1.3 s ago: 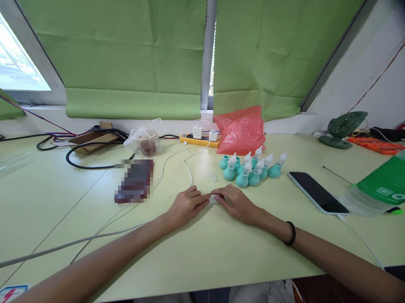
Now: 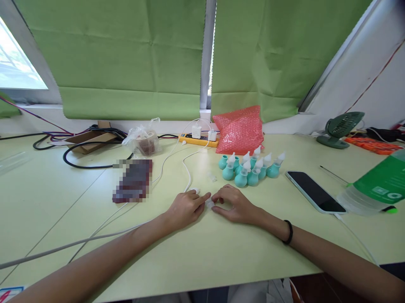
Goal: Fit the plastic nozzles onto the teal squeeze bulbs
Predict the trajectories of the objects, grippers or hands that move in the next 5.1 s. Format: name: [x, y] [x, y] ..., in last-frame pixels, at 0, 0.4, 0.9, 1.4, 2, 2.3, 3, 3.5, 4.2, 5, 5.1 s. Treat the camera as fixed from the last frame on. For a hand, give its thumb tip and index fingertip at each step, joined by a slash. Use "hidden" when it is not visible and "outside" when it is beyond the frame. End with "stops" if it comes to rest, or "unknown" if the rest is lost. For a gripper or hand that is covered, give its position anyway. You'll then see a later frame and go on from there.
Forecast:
teal squeeze bulb: [222, 163] [222, 163] [222, 163] [222, 163] [222, 163] [222, 163] [222, 163] [222, 163] [221, 163] [217, 219] [217, 218]
clear plastic nozzle base: [209, 203] [209, 204] [207, 204] [208, 204] [208, 201] [210, 202] [208, 203] [207, 204] [206, 205] [205, 195] [206, 194]
left hand: [203, 202]/[210, 195] [203, 204]/[209, 197] [208, 210]/[207, 202] [210, 209]/[208, 201] [208, 205]/[205, 196] [208, 205]/[205, 202] [209, 208]/[208, 203] [205, 210]/[203, 208] [205, 211]/[201, 211] [207, 199]/[201, 200] [207, 198]/[202, 199]
right hand: [214, 208]/[213, 204] [214, 208]/[212, 205] [215, 205]/[211, 203] [214, 210]/[212, 205] [215, 207]/[211, 200] [215, 208]/[210, 200] [218, 203]/[212, 200] [219, 188]/[212, 183] [212, 157]/[214, 155] [213, 233]/[209, 211] [214, 229]/[212, 210]

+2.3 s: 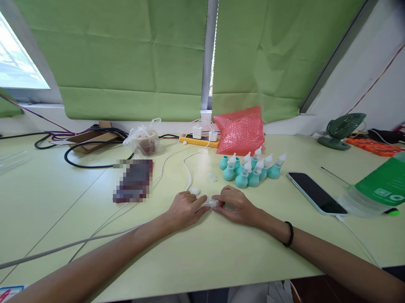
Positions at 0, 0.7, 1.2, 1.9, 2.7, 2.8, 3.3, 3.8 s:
teal squeeze bulb: [223, 164] [223, 164] [223, 164] [222, 164] [218, 219] [218, 219] [229, 208] [228, 216]
clear plastic nozzle base: [211, 203] [209, 203] [208, 205] [207, 206] [205, 195] [206, 194] [210, 204] [215, 213]
left hand: [209, 206]/[205, 202] [209, 208]/[209, 204] [205, 210]/[204, 209] [205, 212]/[201, 212] [208, 199]/[202, 200] [207, 199]/[203, 199] [205, 208]/[204, 208] [215, 217]/[205, 224]
right hand: [215, 208]/[211, 201] [218, 203]/[213, 200] [220, 188]/[213, 183] [213, 157]/[215, 156] [214, 234]/[210, 212] [214, 230]/[212, 211] [225, 210]/[215, 200] [225, 212]/[216, 208]

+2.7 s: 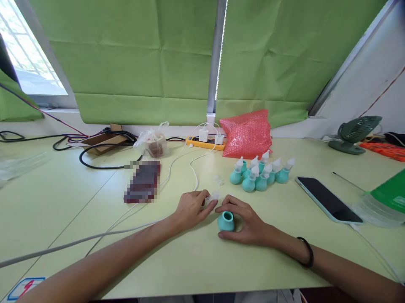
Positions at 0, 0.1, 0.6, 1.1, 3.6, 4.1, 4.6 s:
teal squeeze bulb: [226, 222] [226, 222] [237, 211] [235, 220] [240, 218] [241, 217] [246, 203]
clear plastic nozzle base: [213, 198] [214, 197] [218, 206] [223, 216] [227, 213] [228, 213] [236, 195]
left hand: [215, 202]/[209, 203] [215, 201]/[210, 202] [213, 210]/[212, 210] [223, 220]/[213, 226] unknown
right hand: [222, 237]/[218, 214] [222, 233]/[220, 214] [233, 214]/[223, 203] [232, 215]/[224, 211] [225, 221]/[226, 214] [225, 220]/[226, 215] [231, 199]/[234, 206]

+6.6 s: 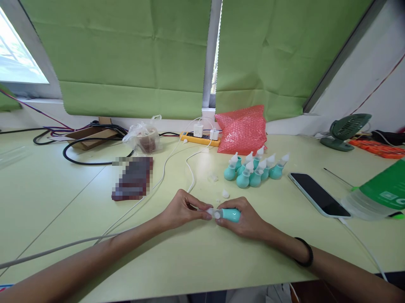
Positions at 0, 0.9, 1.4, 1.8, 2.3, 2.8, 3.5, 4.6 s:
teal squeeze bulb: [232, 215] [235, 201] [235, 186] stops
clear plastic nozzle base: [216, 214] [218, 198] [234, 178] [238, 179] stops
clear plastic nozzle base: [213, 178] [213, 178] [213, 178] [213, 178] [213, 178] [211, 187] [208, 203] [213, 200]
white nozzle tip: [209, 212] [210, 196] [230, 169] [240, 172] stops
left hand: [212, 219]/[214, 212] [209, 205]/[210, 186] [218, 227]/[225, 209] [219, 228]/[224, 205] [211, 219]/[218, 204] [204, 210]/[208, 208] [204, 197]/[207, 197] [207, 204]/[212, 198]
right hand: [218, 221]/[218, 220] [223, 203]/[220, 195] [234, 180]/[235, 173] [234, 182]/[242, 164] [233, 182]/[241, 166] [213, 185]/[200, 172] [209, 203]/[208, 199] [214, 193]/[206, 199]

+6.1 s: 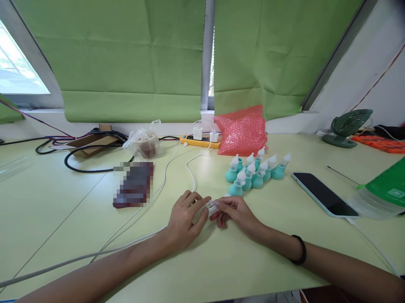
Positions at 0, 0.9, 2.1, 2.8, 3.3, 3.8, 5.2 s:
left hand: [206, 208]/[213, 200] [206, 208]/[212, 200] [210, 213]/[217, 199] [210, 212]/[218, 201] [216, 219]/[213, 199] [217, 218]/[211, 212] [214, 217]/[214, 205]
right hand: [216, 201]/[211, 213] [216, 199]/[211, 213] [217, 200]/[209, 205] [216, 201]/[208, 204] [215, 213]/[206, 206] [217, 214]/[207, 207] [220, 211]/[214, 207]

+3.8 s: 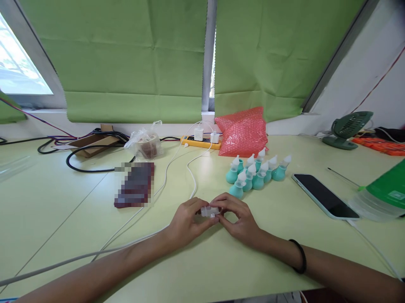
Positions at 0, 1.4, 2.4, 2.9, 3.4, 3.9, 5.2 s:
teal squeeze bulb: [240, 167] [240, 167] [240, 167] [240, 167] [240, 167] [240, 167] [207, 228]
clear plastic nozzle base: [210, 212] [213, 210] [212, 213] [211, 216] [208, 209] [206, 205] [199, 194]
left hand: [217, 218]/[212, 213] [215, 218]/[215, 205] [217, 220]/[215, 209] [215, 222]/[218, 214] [215, 214]/[212, 204] [211, 208]/[211, 202] [203, 196]/[202, 191]
right hand: [218, 214]/[208, 208] [221, 212]/[215, 207] [220, 214]/[214, 212] [218, 216]/[214, 219] [220, 215]/[213, 199] [245, 156]/[239, 150] [208, 239]/[202, 219]

